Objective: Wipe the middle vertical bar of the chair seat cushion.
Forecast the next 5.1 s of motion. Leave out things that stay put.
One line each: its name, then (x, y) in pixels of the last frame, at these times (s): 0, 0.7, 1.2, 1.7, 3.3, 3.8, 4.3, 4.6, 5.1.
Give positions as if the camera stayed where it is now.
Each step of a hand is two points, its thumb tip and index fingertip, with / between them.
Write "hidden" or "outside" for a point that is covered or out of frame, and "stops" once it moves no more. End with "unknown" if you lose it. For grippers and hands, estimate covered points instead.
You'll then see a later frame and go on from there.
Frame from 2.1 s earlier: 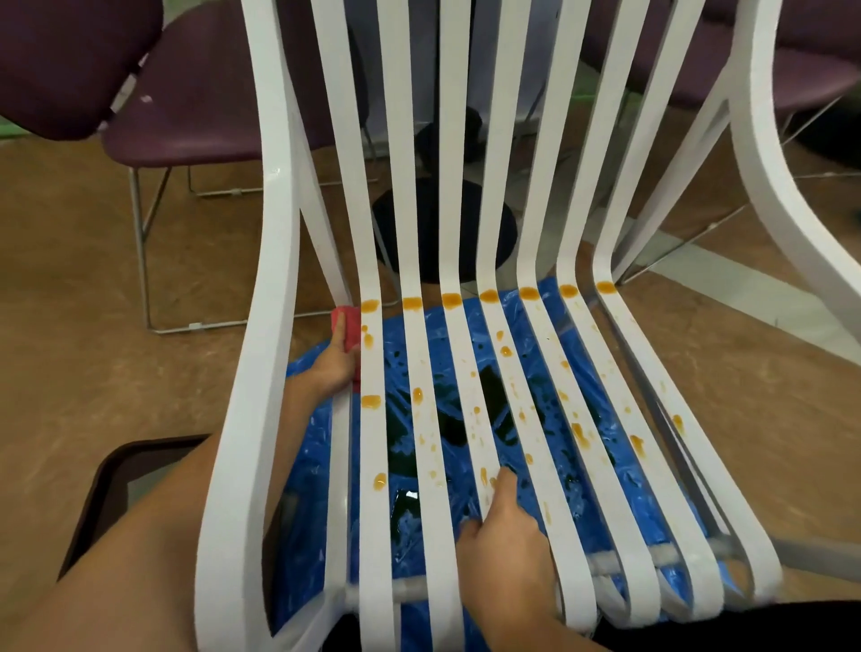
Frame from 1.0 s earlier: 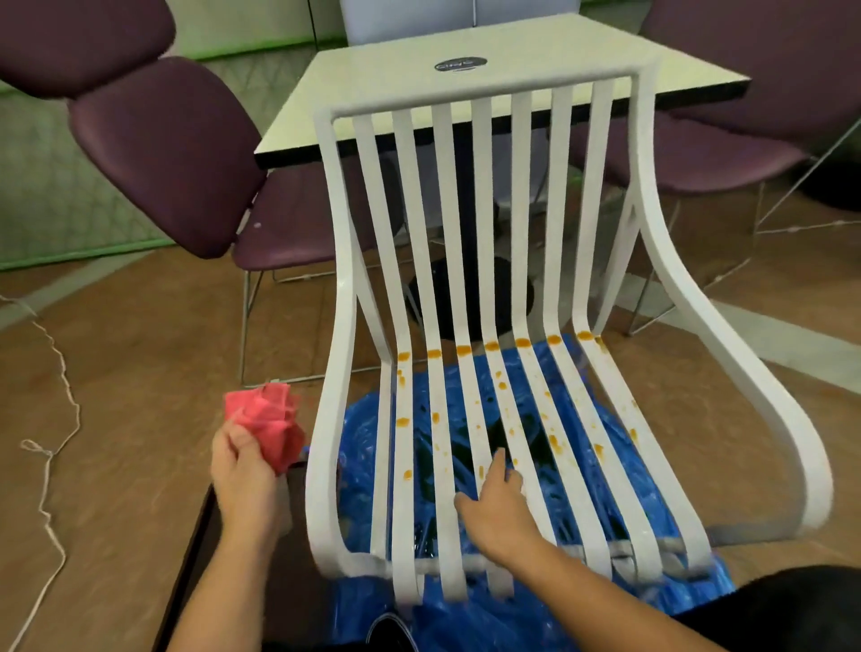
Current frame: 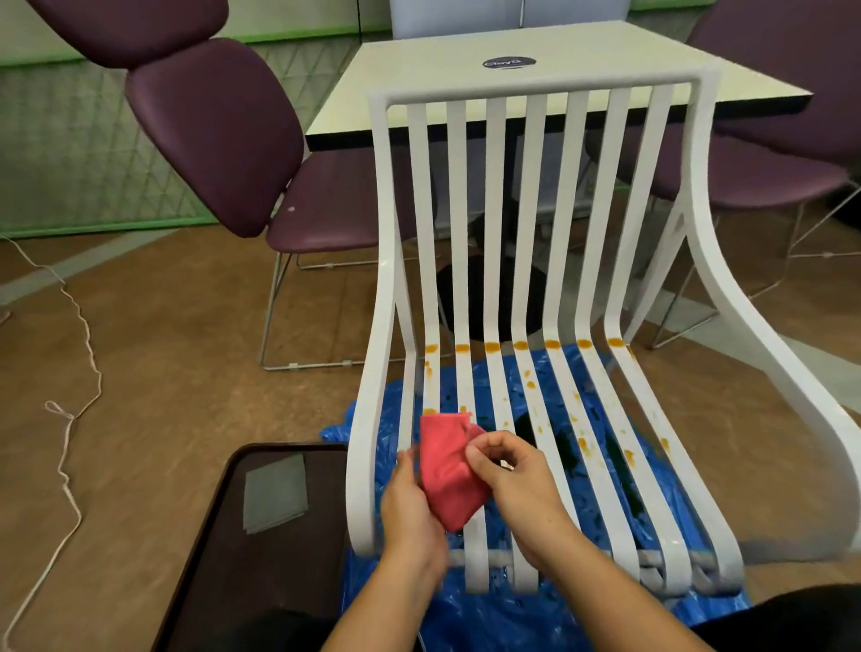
red cleaning cloth: (452, 467) (460, 484) (451, 461) (452, 437) (436, 413) (439, 369) (439, 357) (439, 387) (441, 494)
left hand: (413, 447)/(435, 447) (424, 445)/(425, 440) (447, 469)/(421, 457) (440, 434)/(421, 441) (440, 427)/(418, 416) (444, 373)/(414, 357) (444, 347)/(425, 352) (442, 375)/(423, 382) (442, 477)/(431, 496)
right hand: (467, 453)/(464, 455) (457, 476)/(464, 445) (486, 498)/(487, 474) (459, 532)/(479, 492) (504, 506)/(520, 482) (502, 498)/(506, 480) (511, 507)/(512, 481) (502, 508)/(519, 477) (506, 514)/(518, 485)

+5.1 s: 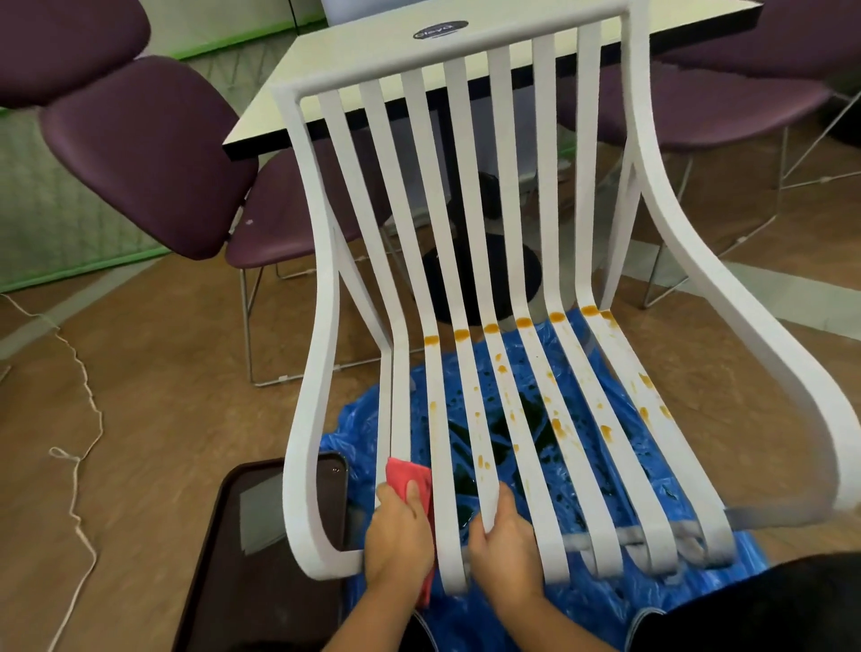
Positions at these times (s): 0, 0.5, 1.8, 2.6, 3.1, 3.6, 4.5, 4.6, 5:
red cleaning cloth: (412, 497) (411, 439) (409, 411) (411, 481) (409, 394) (409, 348) (412, 449) (412, 458) (412, 470)
left hand: (410, 480)/(403, 500) (406, 417)/(394, 435) (405, 405)/(391, 415) (405, 465)/(389, 477) (410, 392)/(387, 395) (418, 345)/(405, 349) (414, 440)/(396, 451) (414, 450)/(395, 461) (400, 450)/(382, 447)
right hand: (479, 511)/(491, 478) (478, 505)/(494, 471) (474, 500)/(491, 477) (482, 499)/(489, 503) (478, 495)/(486, 501) (477, 484)/(489, 487) (481, 497)/(487, 499) stops

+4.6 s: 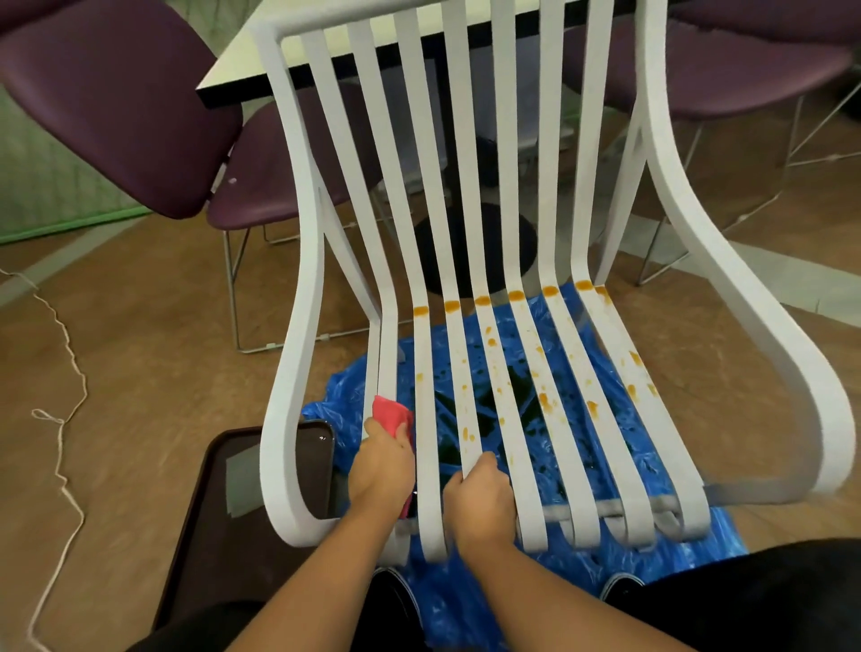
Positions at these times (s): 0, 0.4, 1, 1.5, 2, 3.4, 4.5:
red cleaning cloth: (397, 429) (396, 441) (391, 412) (421, 429) (429, 412) (425, 317) (428, 381)
left hand: (399, 421)/(380, 432) (384, 421)/(367, 418) (369, 381)/(388, 404) (410, 404)/(411, 412) (427, 411)/(414, 420) (418, 310)/(416, 322) (421, 381)/(418, 392)

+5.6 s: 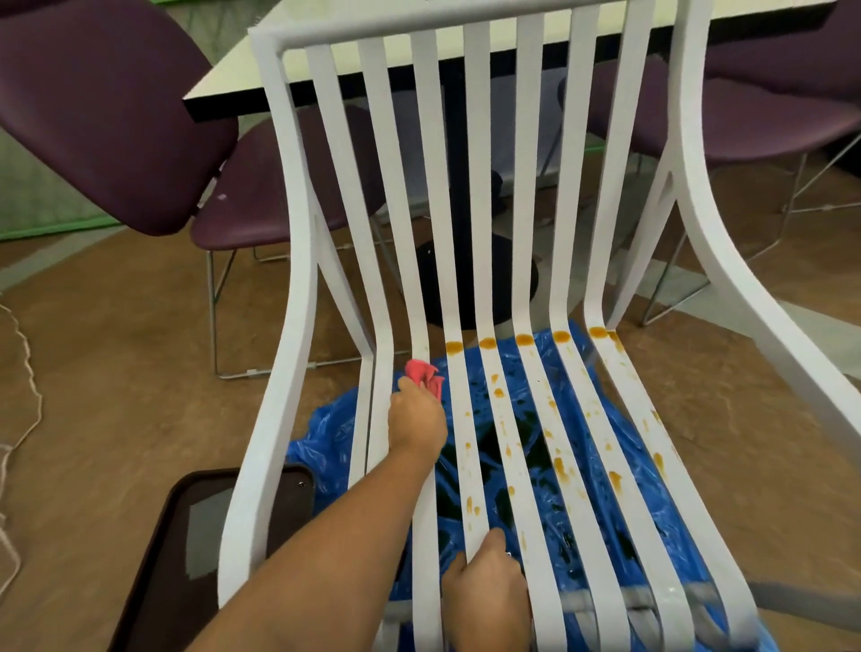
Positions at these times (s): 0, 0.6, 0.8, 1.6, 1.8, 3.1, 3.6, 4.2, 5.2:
red cleaning cloth: (424, 380) (428, 491) (429, 493) (422, 339) (422, 333) (426, 495) (379, 485) (389, 391) (400, 454)
left hand: (421, 392)/(414, 390) (422, 495)/(417, 489) (426, 497)/(403, 464) (420, 359)/(402, 342) (423, 335)/(415, 342) (427, 492)/(416, 499) (398, 479)/(377, 441) (407, 387)/(401, 368) (429, 455)/(433, 436)
right hand: (465, 543)/(480, 537) (468, 551)/(472, 556) (467, 549)/(473, 553) (465, 533)/(481, 524) (470, 537)/(483, 527) (468, 553)/(478, 553) (464, 550)/(474, 550) (463, 529)/(482, 520) (466, 549)/(472, 553)

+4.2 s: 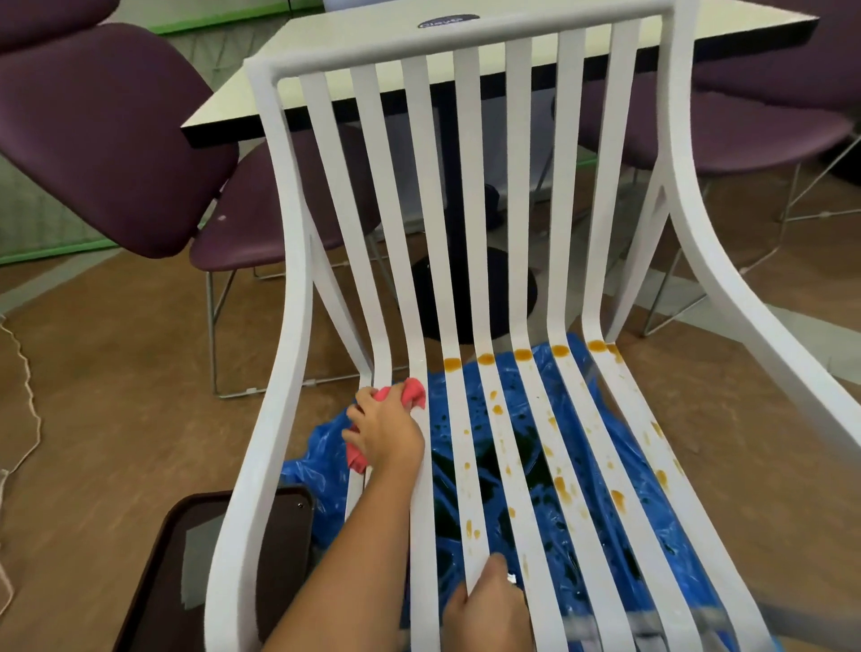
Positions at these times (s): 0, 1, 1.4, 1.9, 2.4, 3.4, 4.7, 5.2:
red cleaning cloth: (387, 410) (399, 476) (399, 584) (388, 419) (397, 379) (435, 622) (437, 623) outside
left hand: (406, 406)/(399, 387) (428, 476)/(433, 457) (426, 597)/(427, 566) (419, 410)/(410, 393) (422, 376)/(421, 365) (444, 616)/(461, 608) (368, 575)/(396, 540) (446, 608)/(443, 579)
right hand: (464, 553)/(484, 543) (467, 574)/(474, 579) (462, 572)/(472, 583) (464, 559)/(475, 562) (466, 559)/(478, 555) outside/(489, 587) (525, 641)/(530, 594) (487, 639)/(462, 639)

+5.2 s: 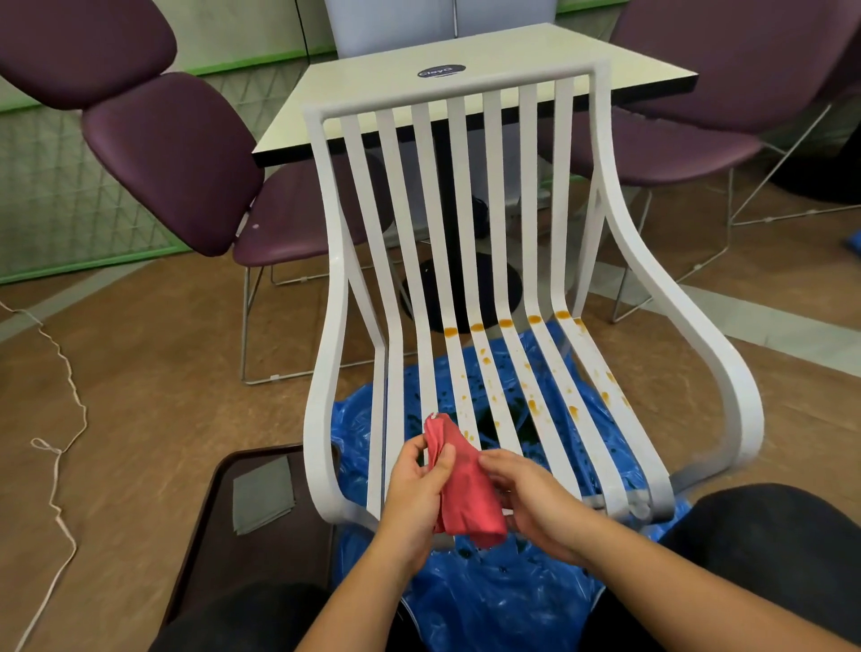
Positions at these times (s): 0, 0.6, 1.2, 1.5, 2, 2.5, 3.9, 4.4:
red cleaning cloth: (464, 481) (478, 479) (467, 485) (472, 475) (474, 458) (464, 403) (447, 320) (454, 344)
left hand: (450, 442)/(448, 435) (454, 463)/(464, 470) (476, 486)/(475, 521) (469, 476)/(464, 477) (493, 469)/(453, 437) (481, 412)/(450, 384) (457, 334)/(432, 315) (469, 375)/(443, 337)
right hand: (477, 460)/(461, 468) (505, 467)/(501, 445) (501, 493)/(490, 472) (497, 485)/(490, 467) (521, 469)/(520, 457) (510, 461)/(514, 457) (521, 451)/(511, 459) (519, 460)/(515, 459)

